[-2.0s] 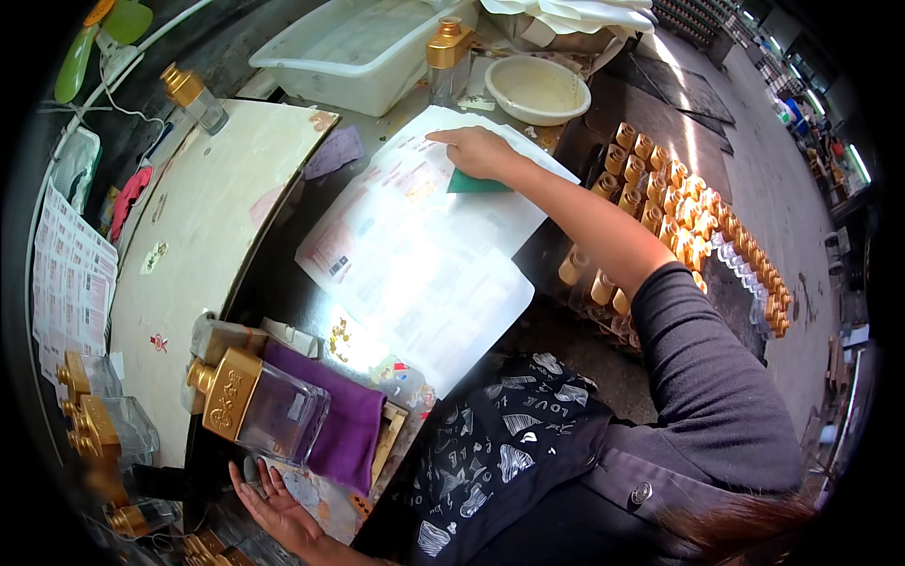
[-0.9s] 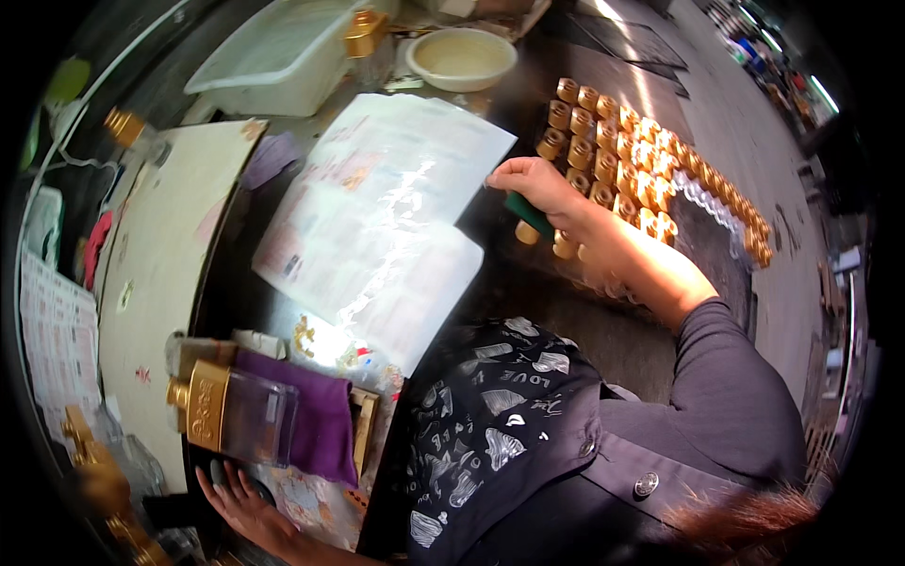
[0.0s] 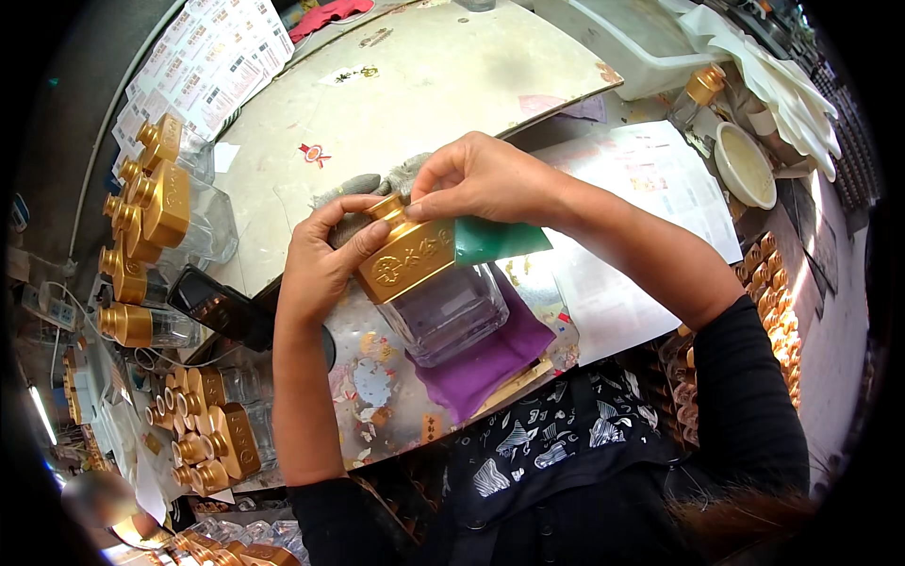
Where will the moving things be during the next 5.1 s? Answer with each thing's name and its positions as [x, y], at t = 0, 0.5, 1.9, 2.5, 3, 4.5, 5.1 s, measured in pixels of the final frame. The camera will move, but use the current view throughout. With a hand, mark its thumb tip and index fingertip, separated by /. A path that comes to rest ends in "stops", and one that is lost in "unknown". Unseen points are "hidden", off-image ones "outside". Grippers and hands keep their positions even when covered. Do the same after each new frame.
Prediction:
square glass bottle with gold top: [428, 283] [426, 283] [438, 280] [431, 280] [430, 278] [438, 1] outside
square glass bottle with gold top: [188, 215] [188, 215] [188, 215] [188, 215] [188, 215] [196, 218] [229, 241]
green squeegee card: [495, 241] [491, 232] [541, 214] [600, 253] [498, 242] outside [689, 208]
small grey cloth: [351, 190] [352, 189] [352, 221] [343, 247] [320, 219] hidden hidden
left hand: [381, 220]/[383, 208] [383, 228]/[378, 210] [361, 238]/[401, 190] [344, 265]/[382, 235] [318, 246]/[350, 184] [152, 197]/[146, 177] [123, 200]/[144, 166]
right hand: [416, 214]/[425, 213] [411, 212]/[419, 209] [470, 169]/[495, 170] [550, 196]/[561, 202] [418, 199]/[412, 192] outside [675, 157]/[656, 143]

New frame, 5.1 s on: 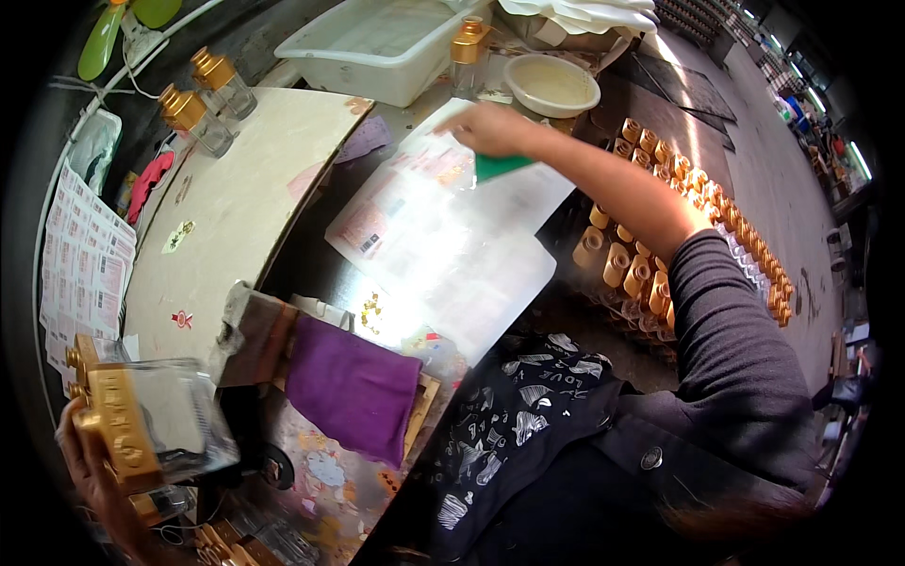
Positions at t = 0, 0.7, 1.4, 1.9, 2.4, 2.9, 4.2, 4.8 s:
square glass bottle with gold top: [158, 422] [278, 393] [288, 390] [286, 391] [289, 394] [291, 392] [304, 383] [304, 381]
green squeegee card: [499, 166] [579, 234] [502, 260] [543, 290] [544, 269] [577, 269] [425, 366] [431, 372]
clear barcode label decal: [365, 232] [365, 232] [365, 232] [473, 262] [491, 257] [498, 232] [323, 393] [328, 391]
left hand: [84, 426]/[83, 397] [202, 386]/[188, 368] [267, 439]/[239, 426] [275, 446]/[248, 434] [292, 456]/[250, 450] [281, 426]/[262, 401] [310, 407]/[279, 382] [329, 416]/[289, 394]
right hand: [457, 133]/[436, 132] [551, 194]/[555, 207] [473, 219]/[441, 206] [517, 255]/[488, 249] [507, 239]/[524, 251] [521, 240]/[521, 231] [341, 377]/[348, 343] [350, 373]/[355, 353]

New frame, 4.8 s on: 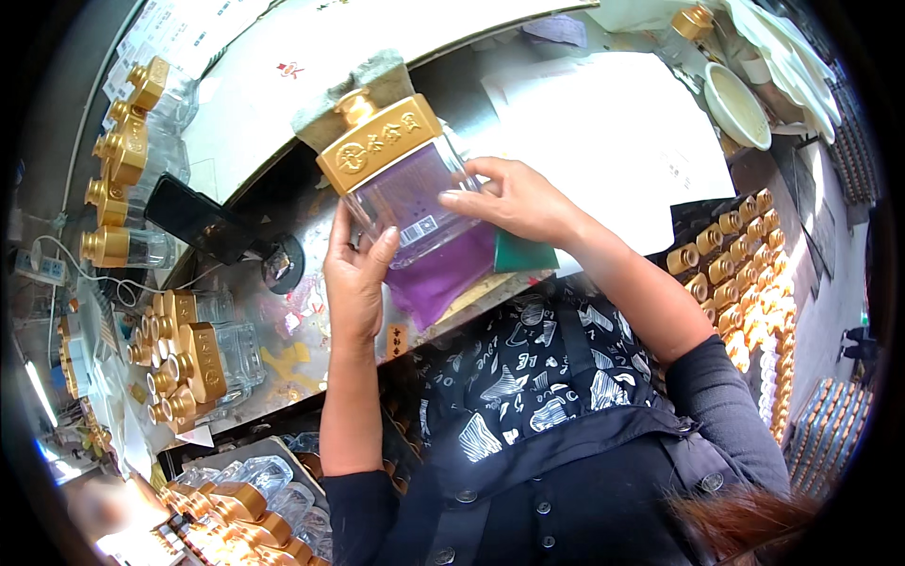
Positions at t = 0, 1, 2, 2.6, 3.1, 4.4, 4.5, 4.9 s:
square glass bottle with gold top: [397, 180] [398, 178] [397, 179] [393, 180] [402, 183] [414, 161] stops
green squeegee card: [523, 255] [519, 256] [464, 195] [371, 181] [343, 122] [643, 249] [657, 281] [653, 283]
small grey cloth: hidden hidden hidden hidden hidden [328, 203] [332, 203] [313, 187]
clear barcode label decal: [410, 208] [408, 209] [411, 215] [411, 215] [411, 215] [427, 177] stops
left hand: [398, 231]/[361, 192] [399, 237]/[354, 198] [389, 217]/[357, 188] [362, 220]/[344, 194] [408, 274]/[365, 214] [418, 226]/[345, 161] [410, 223]/[343, 162] [412, 220]/[326, 162]
right hand: [449, 203]/[458, 192] [442, 203]/[459, 188] [466, 189]/[472, 150] [414, 182]/[396, 175] [370, 127]/[369, 112] [627, 202]/[593, 176] [648, 231]/[619, 202] [651, 233]/[643, 244]

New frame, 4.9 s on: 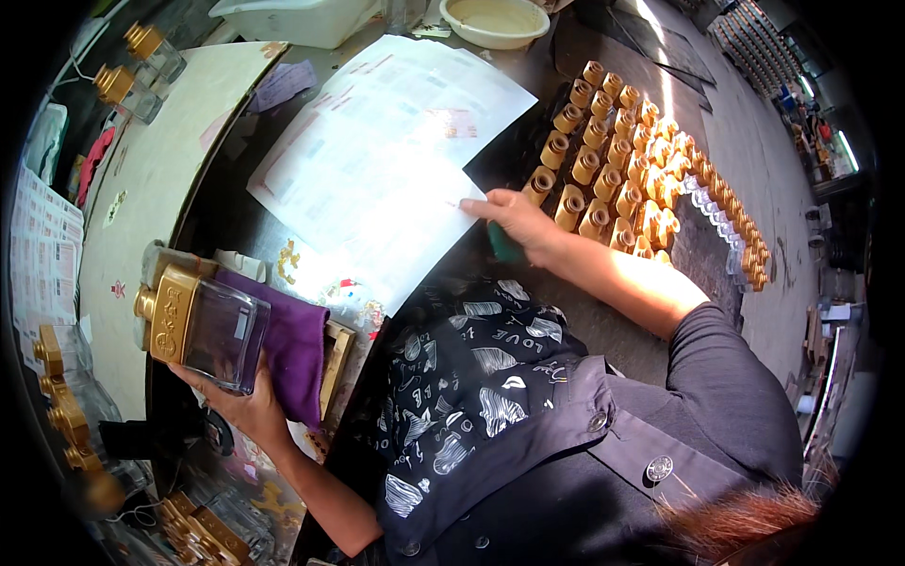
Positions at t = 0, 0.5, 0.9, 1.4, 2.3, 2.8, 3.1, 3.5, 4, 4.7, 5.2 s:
square glass bottle with gold top: [206, 325] [197, 337] [194, 348] [189, 344] [206, 336] [205, 343] stops
green squeegee card: [503, 243] [517, 215] [210, 296] [180, 299] [213, 272] [224, 238] [211, 253] [208, 250] [217, 240] stops
small grey cloth: [176, 383] [154, 378] [139, 374] [118, 338] [132, 309] [126, 320] stops
clear barcode label decal: [228, 325] [222, 333] [211, 344] [205, 343] [225, 334] hidden hidden hidden hidden hidden hidden
left hand: [256, 354]/[171, 360] [268, 367]/[173, 359] [154, 368]/[143, 346] [156, 337]/[133, 318] [158, 318]/[156, 304] [163, 337]/[153, 313] [167, 335]/[156, 322] [164, 331]/[156, 321] [161, 335]/[153, 313] stops
right hand: [467, 204]/[471, 216] [461, 179]/[462, 182] [150, 330]/[159, 319] [133, 341]/[142, 339] [164, 296]/[169, 282] [164, 294]/[173, 285] [168, 313]/[178, 300] [169, 315]/[178, 301] [169, 299]/[176, 297] unknown

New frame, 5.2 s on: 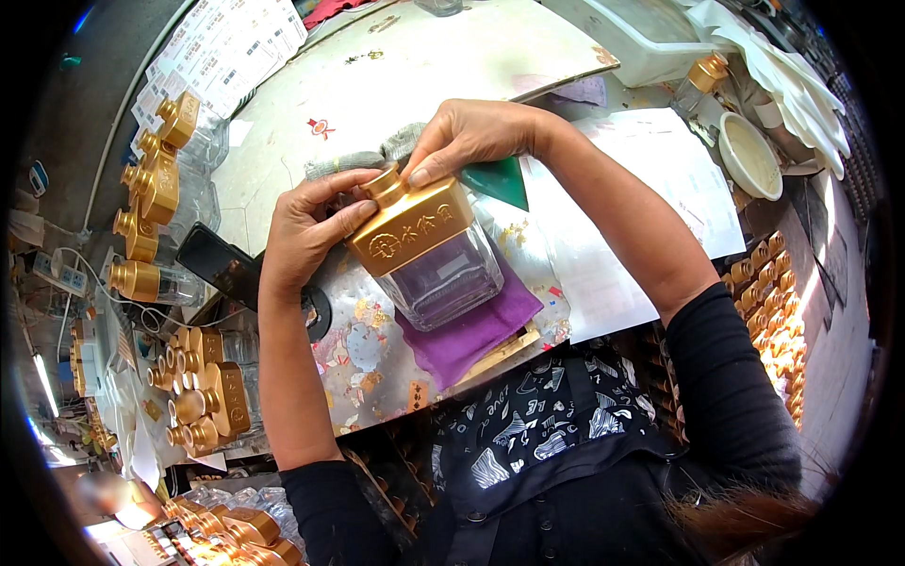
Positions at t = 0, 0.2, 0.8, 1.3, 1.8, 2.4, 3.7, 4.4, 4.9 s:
green squeegee card: [499, 181] [500, 182] [501, 184] [490, 177] [491, 177] [560, 220] [675, 325] hidden hidden
small grey cloth: [344, 163] [345, 163] [346, 163] [346, 161] [346, 158] [371, 158] [325, 169] [349, 161] [349, 160]
left hand: [371, 206]/[375, 176] [372, 205]/[376, 177] [373, 204]/[376, 177] [371, 205]/[376, 179] [371, 198]/[374, 174] [387, 192]/[426, 142] [355, 200]/[354, 171] [368, 191]/[365, 174] [374, 190]/[368, 176]
right hand: [414, 186]/[409, 183] [415, 186]/[410, 182] [415, 188]/[412, 183] [408, 191]/[421, 186] [411, 178]/[418, 180] [515, 157]/[502, 180] [665, 258]/[643, 276] unknown

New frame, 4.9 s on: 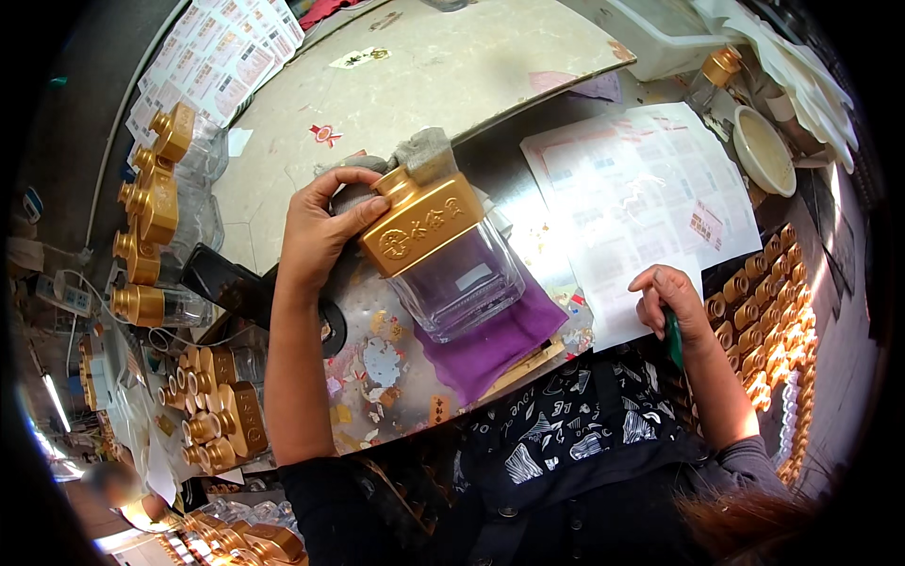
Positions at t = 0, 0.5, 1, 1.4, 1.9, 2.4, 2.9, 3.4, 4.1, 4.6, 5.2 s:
square glass bottle with gold top: [440, 255] [438, 255] [443, 256] [447, 255] [462, 256] [436, 255] [436, 255] [436, 255] [436, 254] [434, 246] [435, 247]
green squeegee card: hidden [669, 333] [674, 334] [673, 335] [681, 340] [714, 315] [697, 279] [681, 294] [541, 322] [563, 308] [561, 312]
small grey cloth: [358, 170] [357, 169] [366, 214] [356, 217] [361, 199] [308, 282] [343, 323] [381, 308] hidden hidden hidden
red and gold label decal: [706, 225] [706, 225] [706, 225] [706, 225] [706, 225] [705, 224] [690, 231] [616, 228] [453, 274] [455, 277] [461, 282]
left hand: [386, 202]/[378, 186] [378, 197]/[375, 182] [390, 247]/[404, 197] [389, 245]/[385, 187] [406, 228]/[393, 157] [284, 299]/[265, 257] [326, 341]/[298, 297] [374, 318]/[354, 285] [427, 272]/[378, 239] [443, 302]/[383, 253] [444, 314]/[385, 259]

